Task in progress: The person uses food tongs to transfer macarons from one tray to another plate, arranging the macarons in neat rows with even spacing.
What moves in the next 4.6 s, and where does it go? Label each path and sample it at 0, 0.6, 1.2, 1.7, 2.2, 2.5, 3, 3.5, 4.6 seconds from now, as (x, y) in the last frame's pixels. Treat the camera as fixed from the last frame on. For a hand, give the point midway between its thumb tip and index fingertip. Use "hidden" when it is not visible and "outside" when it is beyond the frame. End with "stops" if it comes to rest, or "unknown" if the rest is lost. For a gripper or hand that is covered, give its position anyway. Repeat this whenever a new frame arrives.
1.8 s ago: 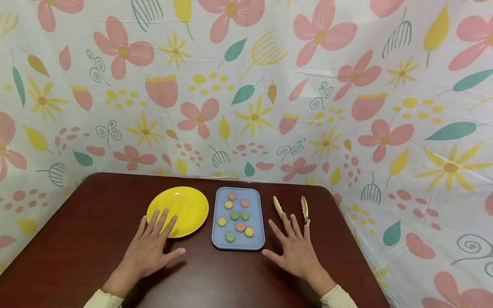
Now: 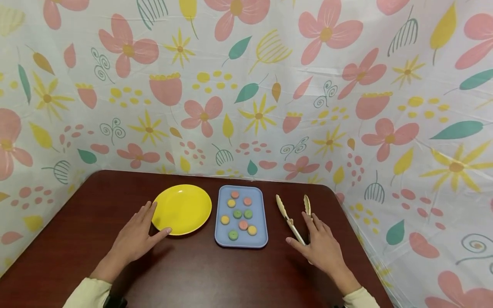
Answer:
right hand: (304, 225) (306, 226) (310, 225) (311, 224) (309, 226) (309, 227) (309, 228) (313, 226) (318, 217)

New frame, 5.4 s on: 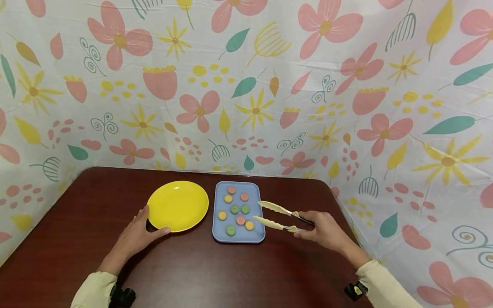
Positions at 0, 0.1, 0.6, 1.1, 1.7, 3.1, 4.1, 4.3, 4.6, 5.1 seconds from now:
cream-tipped food tongs: (293, 222) (292, 224) (286, 230) (284, 230) (284, 229) (282, 211) (251, 190) (245, 189) (236, 187) (222, 186)
yellow macaron: (250, 225) (250, 225) (250, 225) (250, 225) (249, 224) (244, 205) (215, 186) (210, 186) (202, 185) (189, 185)
right hand: (303, 225) (301, 227) (296, 232) (294, 231) (294, 230) (289, 214) (260, 192) (252, 191) (244, 191) (232, 188)

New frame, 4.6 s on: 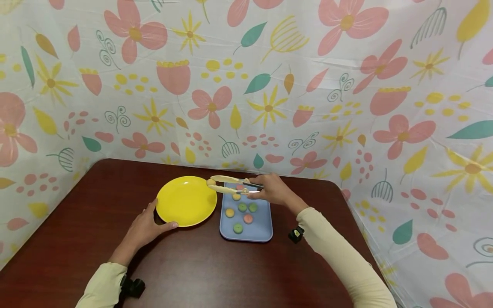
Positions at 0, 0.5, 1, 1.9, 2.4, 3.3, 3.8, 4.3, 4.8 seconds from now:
cream-tipped food tongs: (245, 186) (231, 183) (216, 184) (206, 185) (203, 187) (239, 183) (256, 200) (270, 214) (278, 224)
yellow macaron: (211, 182) (198, 181) (184, 183) (178, 184) (176, 189) stops
right hand: (254, 190) (241, 186) (226, 187) (216, 188) (214, 189) (248, 187) (264, 203) (277, 218) (286, 226)

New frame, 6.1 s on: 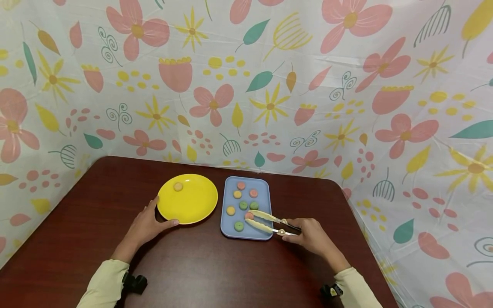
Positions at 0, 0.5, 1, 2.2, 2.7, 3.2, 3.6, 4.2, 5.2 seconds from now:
cream-tipped food tongs: (283, 227) (282, 222) (272, 205) (241, 184) (231, 182) (222, 182) (220, 184) (217, 185) (242, 187)
pink macaron: (250, 216) (248, 211) (238, 196) (209, 178) (200, 179) (193, 180) (190, 182) (189, 184) (190, 187)
right hand: (291, 229) (290, 224) (280, 209) (250, 186) (241, 185) (233, 185) (229, 186) (227, 187) (251, 190)

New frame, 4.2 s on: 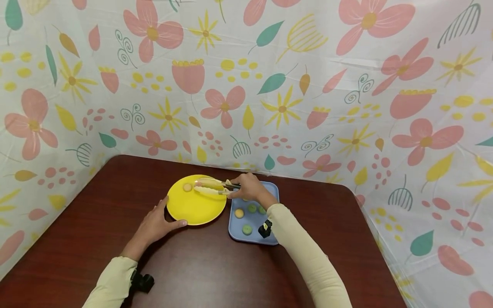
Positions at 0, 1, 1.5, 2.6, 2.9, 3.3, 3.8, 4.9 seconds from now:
cream-tipped food tongs: (226, 187) (251, 189) (268, 208) (283, 236) (284, 236) (283, 236) (283, 236) (275, 209)
green macaron: (247, 229) (247, 229) (247, 229) (247, 229) (247, 229) (247, 229) (247, 228) (240, 201)
right hand: (236, 189) (260, 193) (276, 211) (291, 239) (292, 239) (292, 239) (292, 239) (283, 212)

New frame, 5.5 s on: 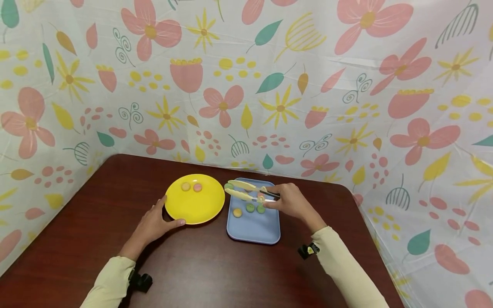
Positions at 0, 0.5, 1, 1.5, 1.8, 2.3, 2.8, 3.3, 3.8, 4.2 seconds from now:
cream-tipped food tongs: (262, 193) (251, 188) (242, 189) (238, 190) (237, 190) (237, 190) (250, 188) (272, 195) (290, 208) (294, 217)
green macaron: (229, 187) (220, 182) (212, 184) (210, 185) stops
right hand: (271, 197) (260, 191) (250, 192) (248, 192) (247, 192) (248, 192) (260, 191) (281, 197) (299, 210) (304, 220)

